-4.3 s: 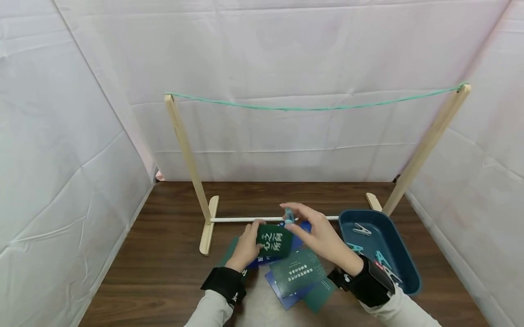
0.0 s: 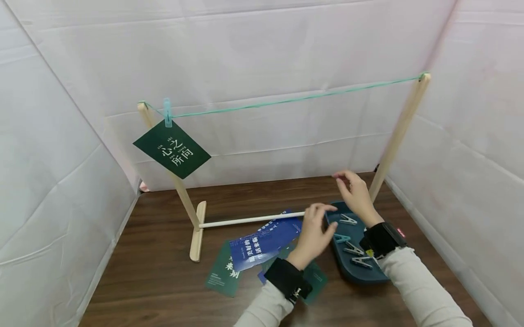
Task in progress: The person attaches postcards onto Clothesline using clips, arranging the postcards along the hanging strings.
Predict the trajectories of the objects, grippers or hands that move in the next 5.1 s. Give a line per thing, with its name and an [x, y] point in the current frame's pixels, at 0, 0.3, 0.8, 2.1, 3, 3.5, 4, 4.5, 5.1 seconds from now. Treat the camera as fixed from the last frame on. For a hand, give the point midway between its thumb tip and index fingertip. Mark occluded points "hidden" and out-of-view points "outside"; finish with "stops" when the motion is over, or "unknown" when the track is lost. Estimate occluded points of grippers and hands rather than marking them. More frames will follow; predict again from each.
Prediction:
blue postcard reading 愿美好的生活来临: [255, 248] [255, 248] [255, 248] [255, 248] [255, 248] [259, 246] [258, 246] [257, 244] [253, 223]
translucent gray clothespin: [348, 219] [348, 219] [348, 219] [347, 217] [289, 193] [276, 200] [279, 204] [283, 203] [285, 203]
left hand: [335, 213] [360, 250] [369, 280] [354, 255] [246, 236] [248, 247] [246, 246] [249, 240] [248, 221]
right hand: [334, 176] [342, 193] [348, 211] [344, 214] [288, 195] [277, 199] [280, 201] [284, 201] [286, 201]

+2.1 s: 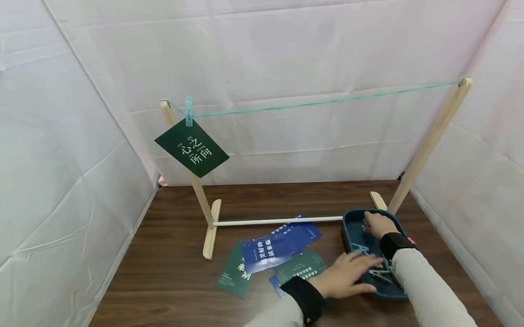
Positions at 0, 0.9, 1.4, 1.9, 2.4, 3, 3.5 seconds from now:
blue postcard reading 愿美好的生活来临: [268, 252] [268, 252] [272, 249] [271, 249] [270, 247] [267, 226] hidden
translucent gray clothespin: [366, 226] [307, 200] [295, 208] [298, 212] [302, 211] [304, 212] hidden
left hand: [372, 267] [259, 238] [260, 249] [258, 248] [262, 242] [262, 223] unknown
right hand: [362, 222] [305, 200] [294, 204] [297, 207] [301, 207] [302, 207] unknown

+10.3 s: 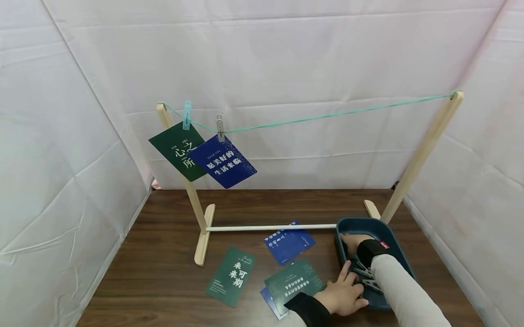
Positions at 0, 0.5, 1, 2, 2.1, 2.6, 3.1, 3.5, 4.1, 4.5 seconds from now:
green postcard reading 未来可期: [231, 276] [231, 276] [231, 276] [234, 273] [234, 273] [235, 274] [239, 271] [250, 241] [261, 178] [257, 159]
light blue clothespin: hidden hidden hidden [254, 229] [254, 230] [257, 236] [254, 234] [268, 212] [275, 142] [267, 105]
left hand: [365, 295] [365, 279] [345, 275] [240, 255] [236, 259] [233, 264] [237, 260] [245, 232] [256, 177] [252, 161]

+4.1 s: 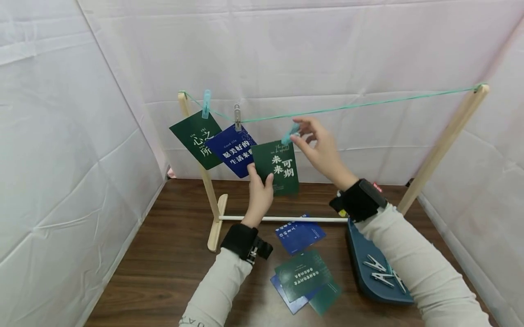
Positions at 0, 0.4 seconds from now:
green postcard reading 未来可期: [276, 168] [273, 150]
light blue clothespin: [291, 134] [284, 98]
left hand: [270, 169] [266, 153]
right hand: [294, 131] [287, 96]

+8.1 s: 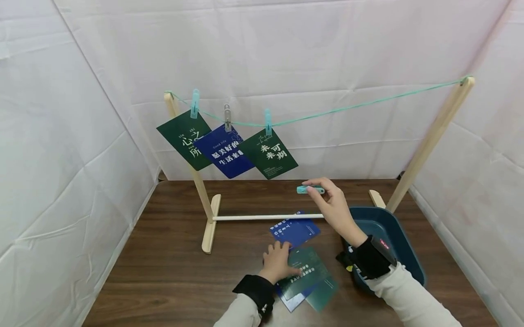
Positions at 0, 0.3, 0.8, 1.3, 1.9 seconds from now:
green postcard with two lines of small text: [300, 272] [301, 270] [300, 263] [295, 246] [294, 220]
light blue clothespin: [309, 190] [307, 193] [304, 197] [302, 201] [303, 202]
left hand: [299, 255] [293, 265] [294, 261] [287, 242] [282, 219]

